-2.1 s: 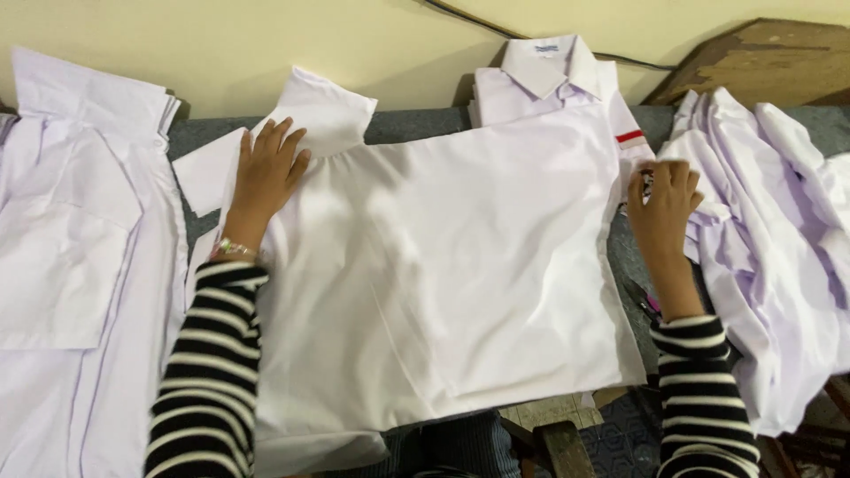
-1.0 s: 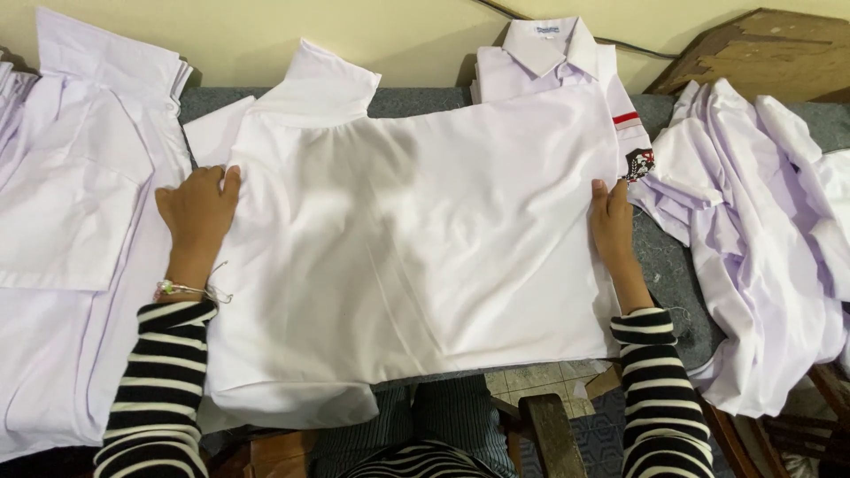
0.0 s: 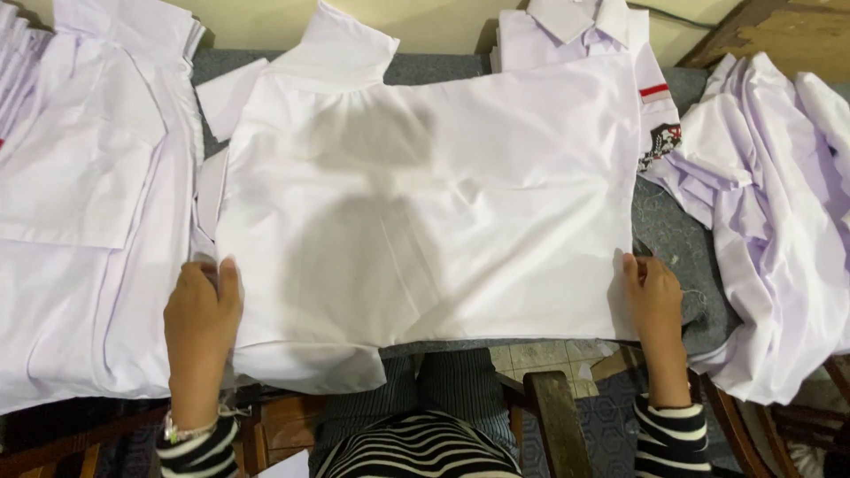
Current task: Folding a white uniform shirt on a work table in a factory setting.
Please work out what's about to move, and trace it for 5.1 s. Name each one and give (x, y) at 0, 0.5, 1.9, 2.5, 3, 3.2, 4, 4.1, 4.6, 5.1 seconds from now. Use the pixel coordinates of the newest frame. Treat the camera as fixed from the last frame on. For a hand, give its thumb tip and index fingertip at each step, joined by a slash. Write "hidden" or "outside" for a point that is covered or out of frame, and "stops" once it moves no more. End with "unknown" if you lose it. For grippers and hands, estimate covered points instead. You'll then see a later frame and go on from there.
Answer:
left hand: (229, 257)/(210, 274) (233, 284)/(217, 324) (327, 270)/(323, 236) (326, 269)/(322, 237) (326, 269)/(322, 235) (325, 270)/(322, 236) (328, 270)/(323, 235) (330, 271)/(324, 236) (377, 292)/(388, 255) (530, 313)/(538, 280)
right hand: (624, 258)/(634, 269) (634, 276)/(636, 293) (384, 341)/(380, 324) (378, 313)/(373, 299) (371, 331)/(365, 305) (381, 334)/(385, 329) (412, 341)/(401, 303) (428, 339)/(423, 294) (587, 311)/(586, 299) (554, 299)/(555, 297)

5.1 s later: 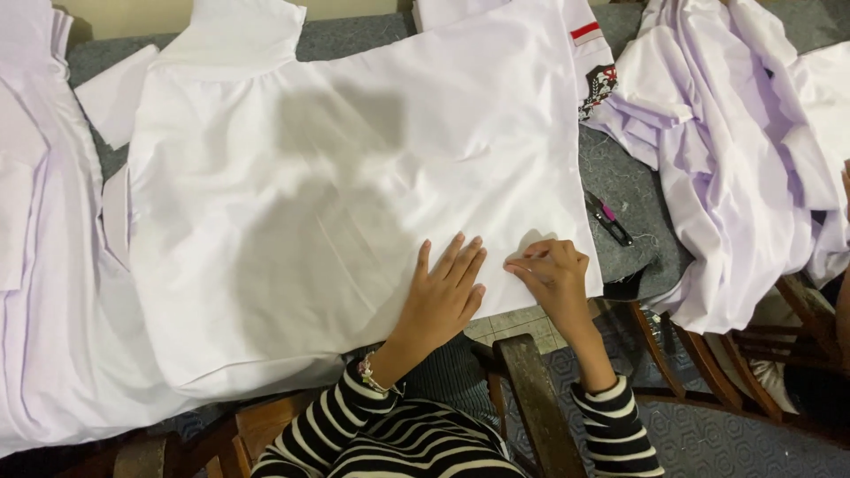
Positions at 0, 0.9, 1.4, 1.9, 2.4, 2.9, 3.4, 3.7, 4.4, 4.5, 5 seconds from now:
left hand: (483, 287)/(487, 252) (482, 289)/(487, 254) (481, 293)/(486, 256) (480, 292)/(486, 255) (479, 292)/(485, 255) (478, 293)/(484, 255) (479, 292)/(484, 255) (480, 292)/(484, 255) (370, 298)/(381, 274) (286, 297)/(279, 273) (161, 347)/(177, 358)
right hand: (507, 268)/(508, 265) (578, 242)/(588, 243) (543, 257)/(567, 232) (559, 247)/(585, 232) (586, 243)/(607, 232) (555, 257)/(581, 233) (534, 280)/(562, 253) (614, 266)/(620, 257) (619, 280)/(616, 276) (607, 281)/(606, 282) (595, 259)/(594, 271)

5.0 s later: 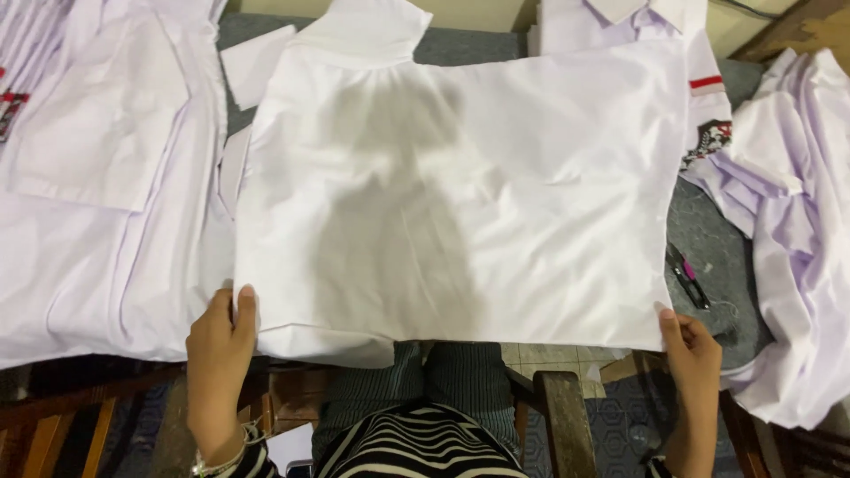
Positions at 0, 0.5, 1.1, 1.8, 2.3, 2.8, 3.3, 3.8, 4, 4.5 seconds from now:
left hand: (248, 291)/(253, 305) (253, 312)/(244, 333) (275, 280)/(270, 273) (175, 292)/(178, 271) (220, 258)/(196, 239) (207, 230)/(224, 214) (359, 213)/(341, 170) (425, 121)/(430, 92) (474, 99)/(482, 70) (474, 95)/(479, 68)
right hand: (665, 312)/(659, 324) (667, 327)/(673, 332) (474, 298)/(469, 279) (466, 295)/(457, 280) (466, 295)/(457, 280) (464, 294)/(456, 281) (462, 294)/(456, 278) (508, 141)/(513, 129) (523, 63)/(531, 56) (526, 23)/(534, 29)

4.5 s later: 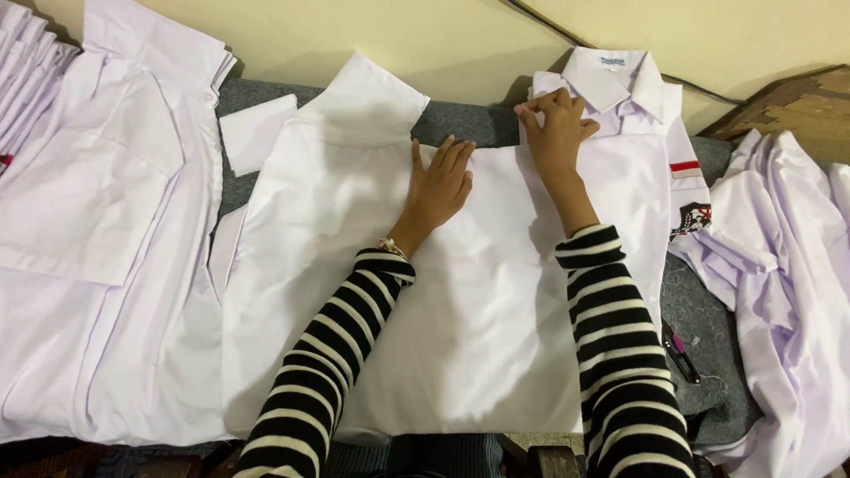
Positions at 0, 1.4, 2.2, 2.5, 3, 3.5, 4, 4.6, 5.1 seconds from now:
left hand: (469, 172)/(473, 146) (444, 143)/(440, 145) (468, 179)/(468, 163) stops
right hand: (519, 108)/(527, 114) (674, 130)/(681, 137) (656, 137)/(669, 146) (597, 172)/(603, 148) (597, 177)/(609, 148) (660, 151)/(684, 139) (656, 156)/(679, 141) (575, 259)/(601, 244) (661, 242)/(665, 242)

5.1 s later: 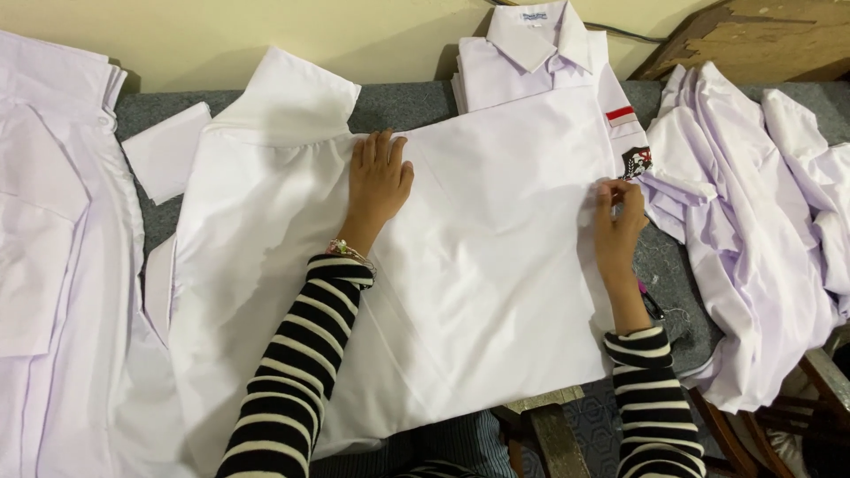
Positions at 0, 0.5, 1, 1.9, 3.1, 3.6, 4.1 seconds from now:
white short-sleeved uniform shirt: (389, 268) (389, 268) (389, 268) (389, 268) (415, 273) (433, 269) (432, 272)
left hand: (409, 164)/(403, 142) (408, 163)/(404, 142) (408, 163)/(404, 141) (466, 368)/(479, 325) outside/(234, 452) (208, 462)/(238, 446) (212, 456)/(238, 447)
right hand: (604, 189)/(607, 189) (576, 195)/(599, 192) (641, 195)/(651, 191) (603, 355)/(608, 318) (665, 387)/(625, 350) (328, 410)/(298, 387) (270, 409)/(267, 392)

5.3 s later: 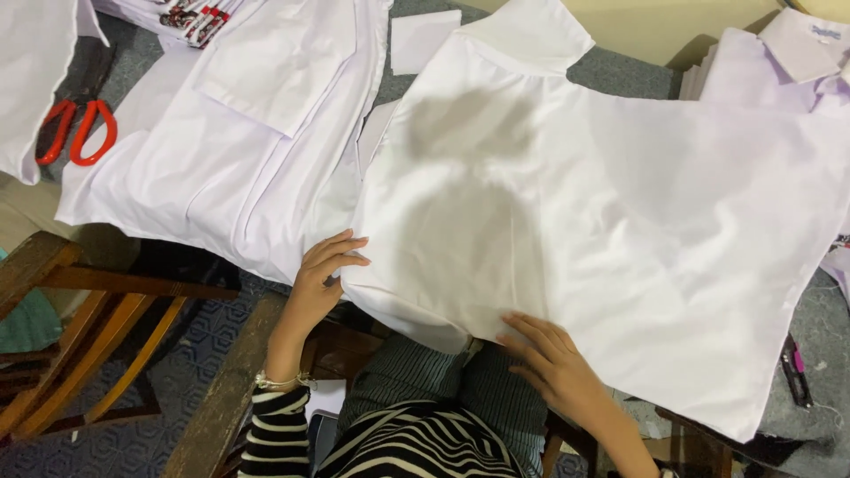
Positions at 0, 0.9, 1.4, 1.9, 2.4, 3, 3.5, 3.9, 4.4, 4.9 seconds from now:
white short-sleeved uniform shirt: (574, 223) (578, 223) (584, 223) (578, 213) (586, 200) (584, 196) (577, 192) (573, 189) stops
left hand: (345, 272)/(367, 263) (343, 253)/(372, 251) (352, 244)/(369, 245) (356, 222)/(367, 220) (368, 183)/(366, 206) (369, 182)/(368, 189) (371, 180)/(364, 179) (373, 179)/(366, 181) (372, 187)/(368, 180) (366, 184)/(364, 184)
right hand: (510, 368)/(498, 334) (735, 441)/(723, 361) (763, 413)/(751, 395) (781, 381)/(774, 382) (785, 342)/(775, 366) (779, 322)/(799, 374) (796, 319)/(799, 358) (771, 305)/(771, 325) (772, 305)/(779, 319) (766, 302)/(781, 322)

